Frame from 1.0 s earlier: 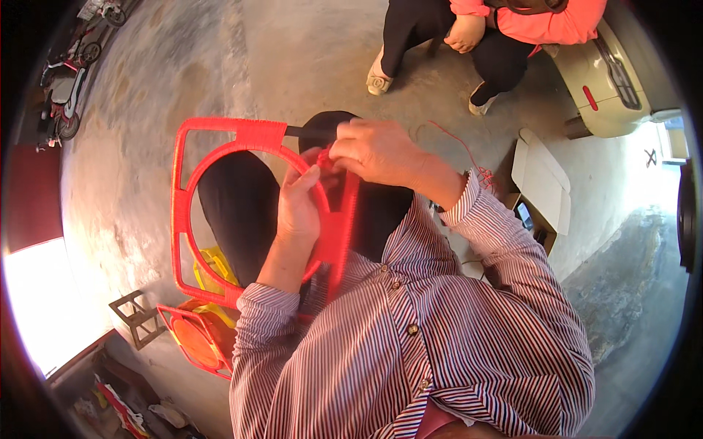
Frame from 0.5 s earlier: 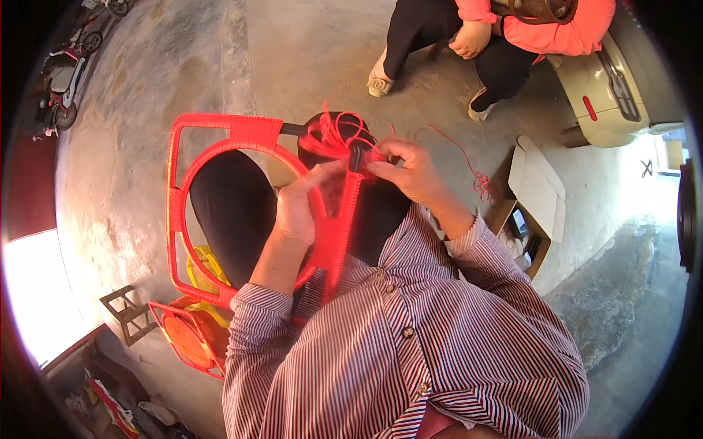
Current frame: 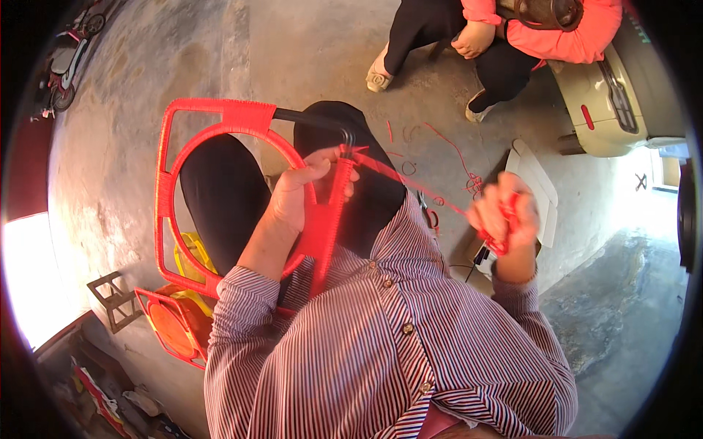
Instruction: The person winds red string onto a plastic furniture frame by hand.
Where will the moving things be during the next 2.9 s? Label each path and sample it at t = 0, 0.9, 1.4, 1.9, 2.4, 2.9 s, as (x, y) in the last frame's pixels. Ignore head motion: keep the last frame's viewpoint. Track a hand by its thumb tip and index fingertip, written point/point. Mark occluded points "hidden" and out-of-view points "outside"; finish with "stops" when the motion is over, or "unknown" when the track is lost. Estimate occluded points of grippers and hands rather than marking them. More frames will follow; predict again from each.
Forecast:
bundle of red string: (505, 219) (375, 175) (329, 150) (496, 175) (404, 127) (342, 123)
left hand: (325, 163)/(342, 153) (334, 165)/(342, 156) (310, 155)/(315, 152) (320, 157)/(339, 143) (311, 156)/(320, 145) (304, 156)/(338, 155)
right hand: (532, 198)/(509, 207) (356, 169)/(353, 140) (346, 154)/(345, 140) (518, 169)/(506, 168) (414, 133)/(410, 126) (375, 151)/(379, 134)

